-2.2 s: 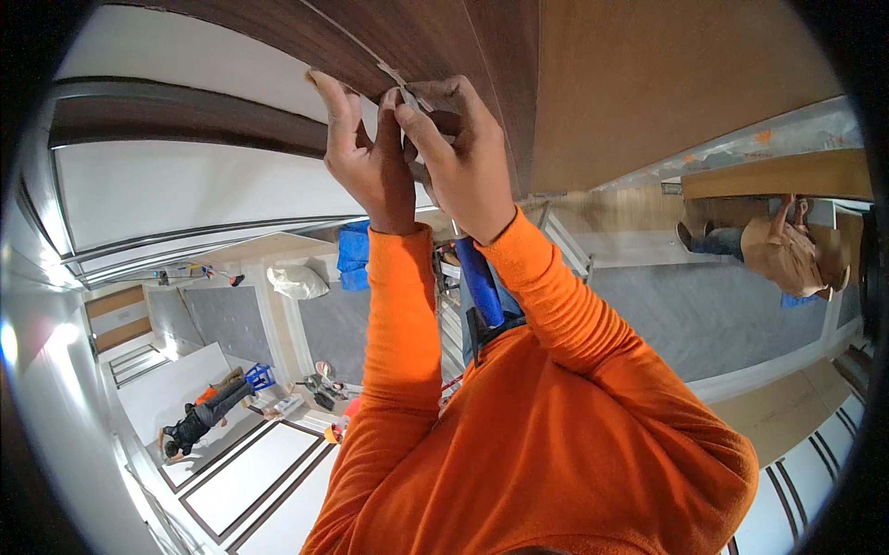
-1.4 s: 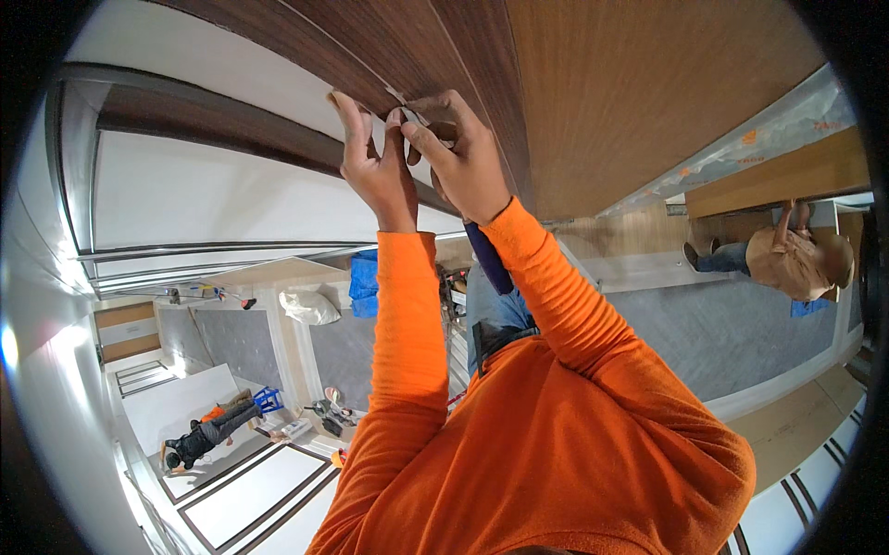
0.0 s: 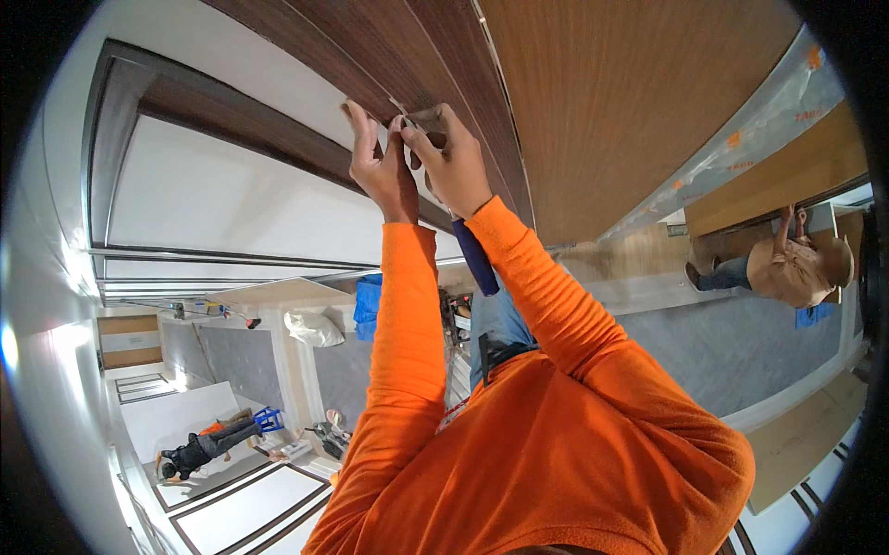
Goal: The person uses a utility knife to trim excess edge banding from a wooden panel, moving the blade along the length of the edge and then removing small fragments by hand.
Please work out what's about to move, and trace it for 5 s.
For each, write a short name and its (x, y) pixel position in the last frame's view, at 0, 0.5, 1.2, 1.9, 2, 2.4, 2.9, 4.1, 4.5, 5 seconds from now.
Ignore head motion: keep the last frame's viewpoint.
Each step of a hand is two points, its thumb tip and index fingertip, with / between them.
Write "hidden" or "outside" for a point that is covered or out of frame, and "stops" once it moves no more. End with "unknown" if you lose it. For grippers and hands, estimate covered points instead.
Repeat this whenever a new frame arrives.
left hand: (395, 120)/(349, 103) (398, 123)/(355, 109) (396, 120)/(354, 107) (401, 120)/(362, 106) (398, 117)/(360, 104) (396, 118)/(354, 105) (402, 120)/(364, 106) stops

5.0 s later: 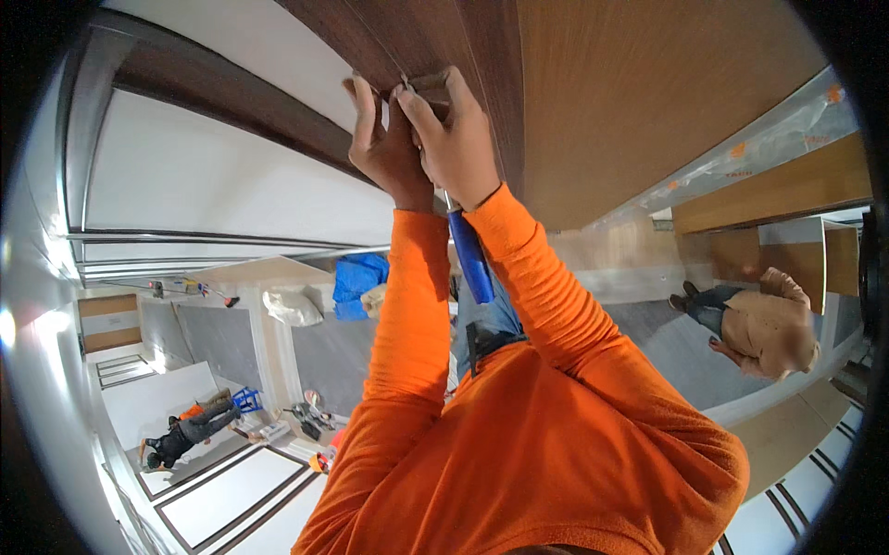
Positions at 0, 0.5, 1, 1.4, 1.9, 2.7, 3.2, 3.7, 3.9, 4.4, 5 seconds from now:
blue-handled chisel-like trimming knife: (447, 196) (443, 189) (444, 187) (448, 188) (481, 228) (605, 310) (635, 322) (606, 289) (605, 281) (577, 262) (481, 170)
left hand: (401, 91)/(363, 73) (394, 88)/(361, 70) (393, 93)/(358, 77) (396, 91)/(360, 76) (399, 88)/(355, 81) (395, 75)/(349, 81) (393, 78)/(345, 86) (402, 95)/(349, 84) (409, 93)/(353, 81) (400, 97)/(342, 90) (371, 91)/(331, 91)
right hand: (403, 97)/(424, 94) (404, 94)/(421, 89) (399, 98)/(415, 93) (401, 95)/(416, 88) (460, 133)/(461, 132) (578, 309)/(600, 241) (606, 320)/(631, 251) (601, 282)/(598, 226) (600, 274)/(595, 225) (579, 254)/(562, 220) (456, 170)/(445, 124)

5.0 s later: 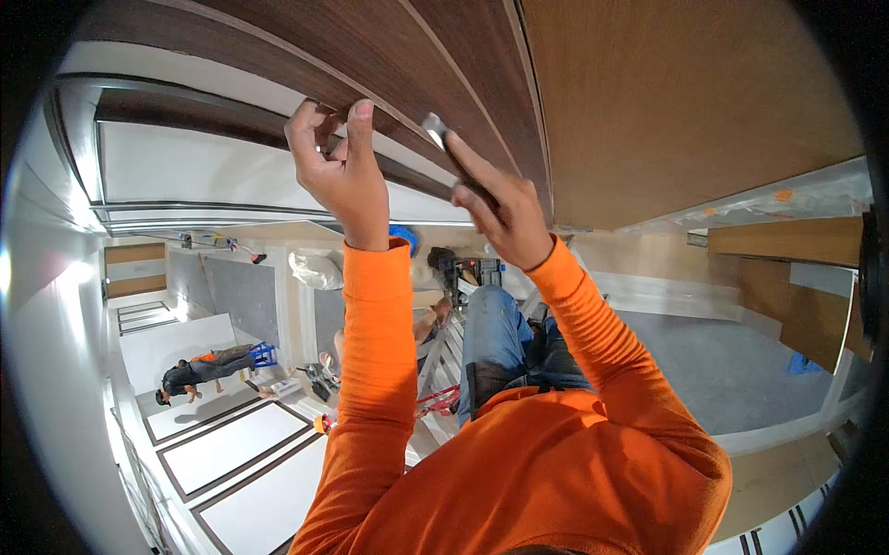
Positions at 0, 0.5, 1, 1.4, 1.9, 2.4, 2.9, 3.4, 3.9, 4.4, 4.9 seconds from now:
blue-handled chisel-like trimming knife: (486, 198) (435, 203) (439, 218) (413, 234) (421, 231) (433, 231) (416, 233) (402, 235) (408, 226) (418, 225) (424, 228)
left hand: (361, 106)/(321, 102) (362, 107)/(329, 94) (377, 98)/(343, 82) (385, 95)/(342, 77) (385, 96)/(354, 78) (382, 90)/(350, 75) (379, 81)/(352, 73) (373, 84)/(345, 75) (371, 78)/(348, 72) (372, 82)/(354, 79) (372, 78)/(354, 77)
right hand: (458, 195)/(449, 142) (407, 174)/(396, 114) (405, 160)/(399, 103) (385, 158)/(393, 103) (389, 159)/(397, 101) (390, 152)/(398, 97) (381, 153)/(397, 96) (364, 149)/(384, 94) (369, 140)/(385, 86) (373, 138)/(390, 83) (373, 142)/(393, 85)

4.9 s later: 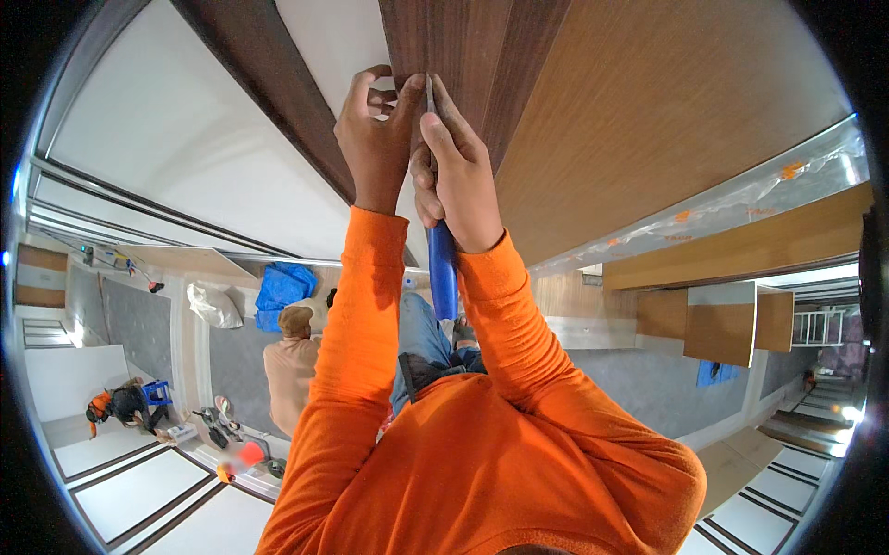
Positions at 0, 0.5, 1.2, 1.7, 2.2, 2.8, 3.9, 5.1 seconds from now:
blue-handled chisel-like trimming knife: (438, 198) (434, 202) (439, 195) (431, 183) (437, 191) (424, 189) stops
left hand: (418, 79)/(394, 75) (422, 79)/(395, 75) (423, 75)/(398, 76) (424, 63)/(393, 68) (426, 66)/(400, 74) (425, 65)/(396, 72) (421, 57)/(391, 70) (414, 54)/(390, 74)
right hand: (430, 119)/(431, 90) (428, 119)/(429, 88) (431, 121)/(435, 87) (429, 99)/(431, 69) (434, 112)/(437, 79) (426, 105)/(432, 72) (425, 100)/(430, 66) (423, 92)/(429, 56)

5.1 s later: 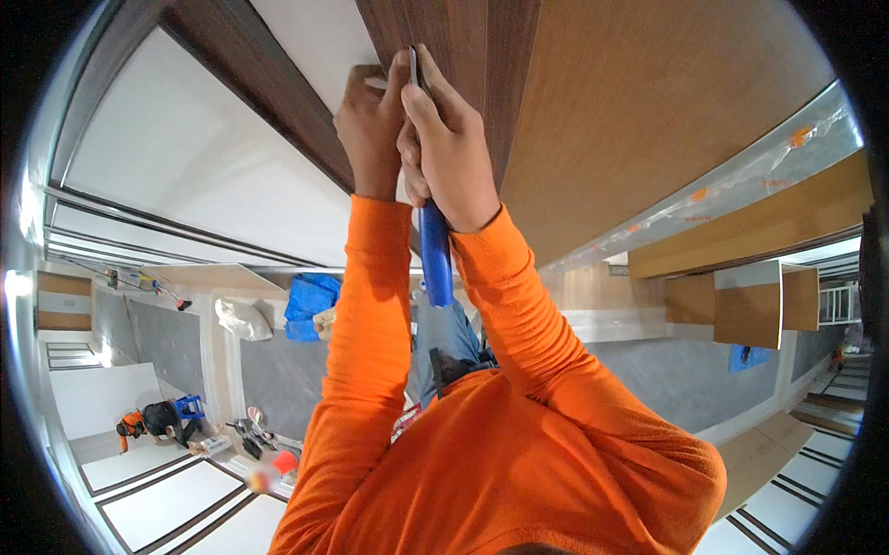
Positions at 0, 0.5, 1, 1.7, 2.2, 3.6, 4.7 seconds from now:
blue-handled chisel-like trimming knife: (426, 179) (414, 172) (405, 181) (468, 287) (506, 333) (442, 173) (447, 191)
left hand: (402, 57)/(385, 78) (397, 49)/(383, 73) (387, 60)/(375, 85) (407, 59)/(363, 61) (396, 56)/(361, 31) (392, 109)/(369, 97) (400, 113)/(373, 99)
right hand: (409, 90)/(415, 56) (406, 91)/(408, 59) (399, 93)/(405, 58) (446, 230)/(441, 197) (499, 291)/(490, 279) (418, 147)/(425, 104) (423, 154)/(425, 115)

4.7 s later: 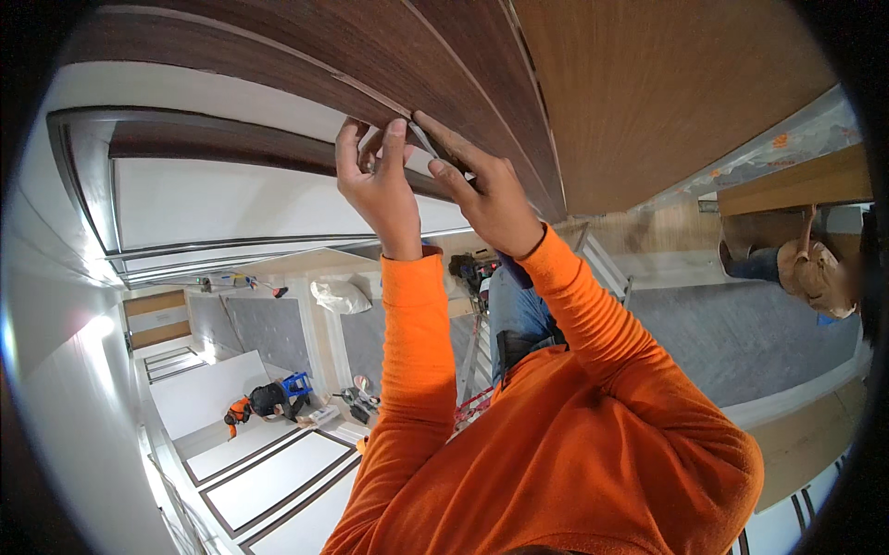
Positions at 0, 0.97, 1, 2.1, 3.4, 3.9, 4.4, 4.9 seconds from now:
blue-handled chisel-like trimming knife: (472, 205) (473, 216) (476, 218) (586, 252) (604, 293) (481, 218) (464, 215) (449, 228)
left hand: (397, 125)/(366, 114) (397, 126)/(363, 113) (398, 126)/(364, 114) (401, 130)/(412, 114) (385, 128)/(397, 118) (388, 126)/(365, 123) (386, 133)/(367, 132) (389, 136)/(377, 136)
right hand: (434, 169)/(425, 120) (437, 163)/(429, 127) (440, 162)/(432, 131) (580, 206)/(567, 190) (601, 252)/(596, 221) (438, 177)/(433, 131) (425, 176)/(421, 126) (421, 176)/(422, 127)

